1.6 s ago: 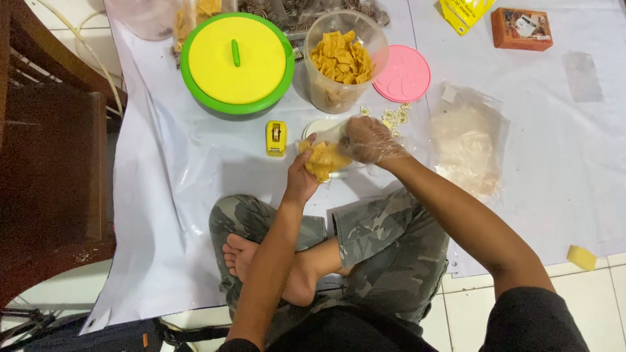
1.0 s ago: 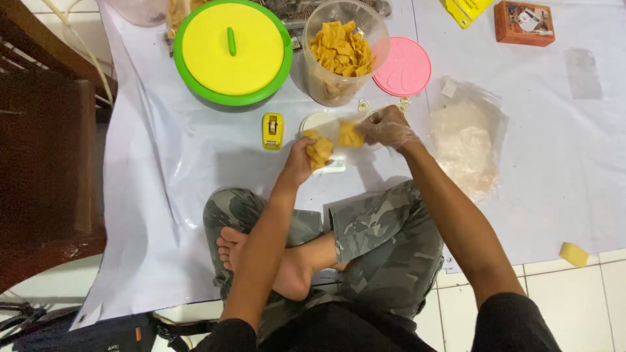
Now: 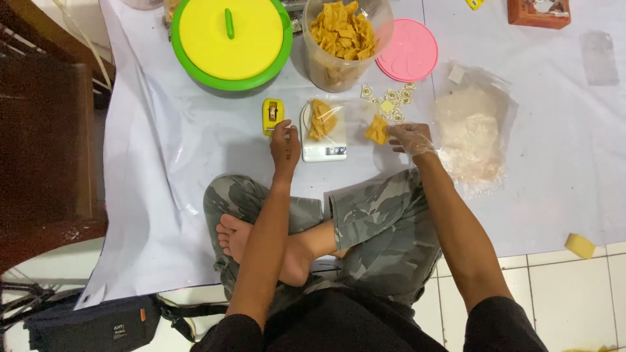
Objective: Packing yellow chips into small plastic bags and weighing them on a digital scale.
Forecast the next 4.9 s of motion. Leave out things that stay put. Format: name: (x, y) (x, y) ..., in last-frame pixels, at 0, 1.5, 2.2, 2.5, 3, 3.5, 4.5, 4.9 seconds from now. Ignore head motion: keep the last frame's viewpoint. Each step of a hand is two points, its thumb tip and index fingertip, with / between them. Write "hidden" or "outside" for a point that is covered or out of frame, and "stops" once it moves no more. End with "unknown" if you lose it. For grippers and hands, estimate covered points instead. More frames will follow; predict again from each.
small clear plastic bag of yellow chips: (340, 122) (327, 121) (315, 113) (330, 127) (330, 135) (331, 134) (333, 120) (329, 120)
left hand: (292, 127)/(290, 122) (299, 128)/(295, 124) (285, 119)/(289, 115) (310, 124)/(322, 120) (307, 125)/(315, 118) (312, 126)/(313, 121) (320, 121)/(329, 132) (331, 145)/(333, 133)
right hand: (388, 128)/(394, 130) (363, 127)/(361, 123) (331, 100)/(321, 100) (357, 106)/(342, 111) (340, 134)/(338, 134) (331, 133)/(324, 120) (341, 99)/(344, 94) (348, 94)/(351, 89)

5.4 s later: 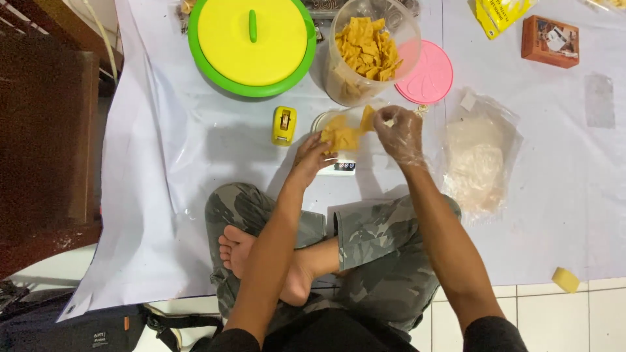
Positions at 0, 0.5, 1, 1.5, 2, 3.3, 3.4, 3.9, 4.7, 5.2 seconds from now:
small clear plastic bag of yellow chips: (344, 134) (342, 136) (339, 133) (339, 133) (339, 133) (360, 160) (365, 171) (373, 187) (379, 193) (398, 191)
single yellow chip: (368, 118) (367, 154) (401, 157) hidden hidden hidden hidden hidden hidden hidden
left hand: (331, 141)/(326, 132) (317, 138)/(310, 128) (313, 144)/(309, 136) (314, 147)/(311, 139) (314, 150)/(308, 142) (340, 172)/(340, 146) (350, 183)/(357, 156) (376, 218)/(370, 186) (345, 197)/(378, 179) (385, 195)/(389, 169)
right hand: (376, 114)/(377, 115) (375, 147)/(376, 148) (410, 152)/(410, 155) (396, 51)/(390, 54) (378, 30)/(377, 44) (395, 136)/(378, 130) (404, 126)/(392, 114) (416, 205)/(400, 185) (412, 203)/(384, 183) (431, 198)/(419, 183)

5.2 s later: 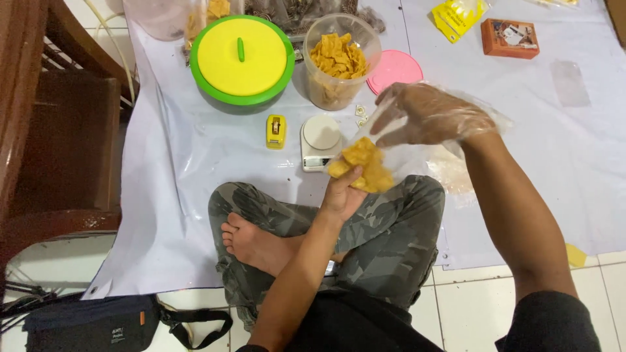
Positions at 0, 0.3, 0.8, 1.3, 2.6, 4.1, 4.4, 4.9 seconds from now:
small clear plastic bag of yellow chips: (370, 159) (367, 154) (366, 154) (335, 153) (323, 150) (331, 114) (331, 145) (313, 164)
left hand: (360, 165)/(362, 144) (346, 156)/(357, 140) (331, 151)/(357, 146) (329, 155)/(326, 143) (324, 151)/(305, 136) (301, 136)/(336, 117) (308, 145)/(328, 141) (292, 147)/(312, 150)
right hand: (383, 144)/(373, 135) (371, 149)/(371, 144) (369, 134)/(359, 132) (367, 155)/(370, 128) (326, 159)/(329, 158) (358, 73)/(362, 107) (369, 135)/(381, 155) (391, 132)/(389, 145)

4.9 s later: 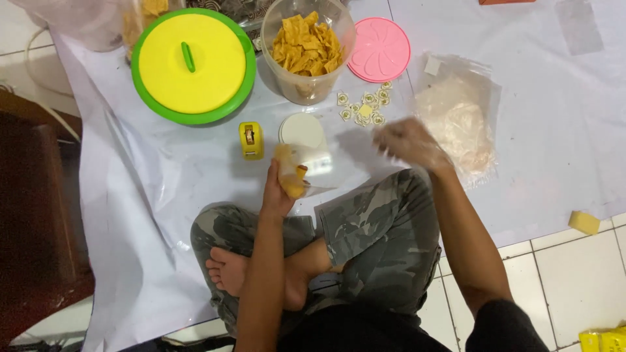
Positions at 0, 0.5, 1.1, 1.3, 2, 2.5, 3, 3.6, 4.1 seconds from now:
small clear plastic bag of yellow chips: (298, 170) (293, 164) (292, 162) (293, 162) (290, 165) (306, 169) (313, 185) (323, 177) (319, 196)
small paper label: hidden hidden hidden hidden (365, 81) (344, 115) (306, 176) (310, 179) hidden
left hand: (271, 158)/(294, 157) (263, 155)/(285, 153) (265, 158)/(283, 149) (265, 160)/(283, 150) (262, 160)/(281, 149) (276, 162)/(296, 150) (280, 176)/(301, 161) (294, 193)/(304, 164) (276, 181)/(296, 177)
right hand: (378, 135)/(377, 148) (346, 101)/(349, 90) (345, 106)/(346, 97) (347, 105)/(348, 95) (362, 82)/(365, 80) (326, 156)/(332, 156) (352, 157)/(335, 150) (352, 156)/(339, 164) (357, 174)/(336, 182)

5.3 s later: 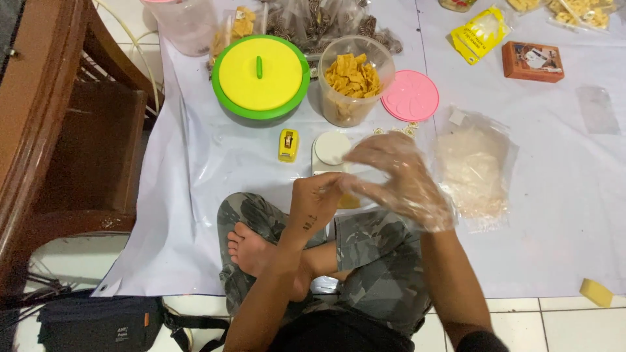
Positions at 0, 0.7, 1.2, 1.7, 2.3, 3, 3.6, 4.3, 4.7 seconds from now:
small clear plastic bag of yellow chips: (347, 194) (344, 195) (341, 186) (343, 183) (340, 182) (334, 183) stops
left hand: (343, 178)/(353, 183) (322, 175)/(336, 173) (311, 167)/(320, 158) (302, 167)/(313, 167) (308, 178)/(319, 169) (304, 169)/(318, 169) (307, 170)/(316, 166) (314, 173)/(317, 162) (304, 169)/(315, 163)
right hand: (337, 184)/(342, 161) (362, 176)/(361, 163) (374, 168)/(368, 157) (374, 171)/(373, 167) (379, 178)/(372, 174) (376, 169)/(369, 164) (364, 171)/(361, 165) (361, 176)/(361, 168) (367, 167)/(363, 162)

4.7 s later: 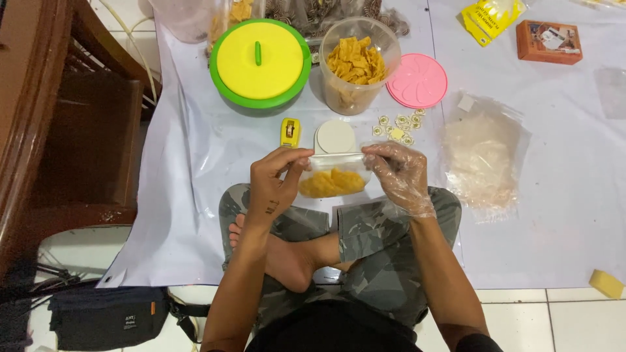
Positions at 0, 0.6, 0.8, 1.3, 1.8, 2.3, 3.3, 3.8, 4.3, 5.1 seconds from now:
small clear plastic bag of yellow chips: (334, 177) (333, 173) (332, 176) (336, 184) (377, 148) (363, 163) (356, 176) (358, 172) (359, 179) (358, 189)
left hand: (302, 158)/(314, 151) (306, 156)/(312, 148) (320, 163)/(323, 164) (316, 163)/(321, 161) (286, 136)/(275, 136) (289, 135)/(289, 143) (297, 143)/(296, 149) (291, 152)/(293, 155) (346, 168)/(352, 157) (340, 168)/(342, 151)
right hand: (368, 156)/(365, 150) (362, 159)/(361, 150) (352, 174)/(341, 152) (352, 169)/(348, 166) (392, 141)/(393, 141) (385, 155)/(383, 156) (376, 170)/(373, 169) (377, 165)/(374, 165) (371, 168)/(365, 161) (369, 177)/(360, 172)

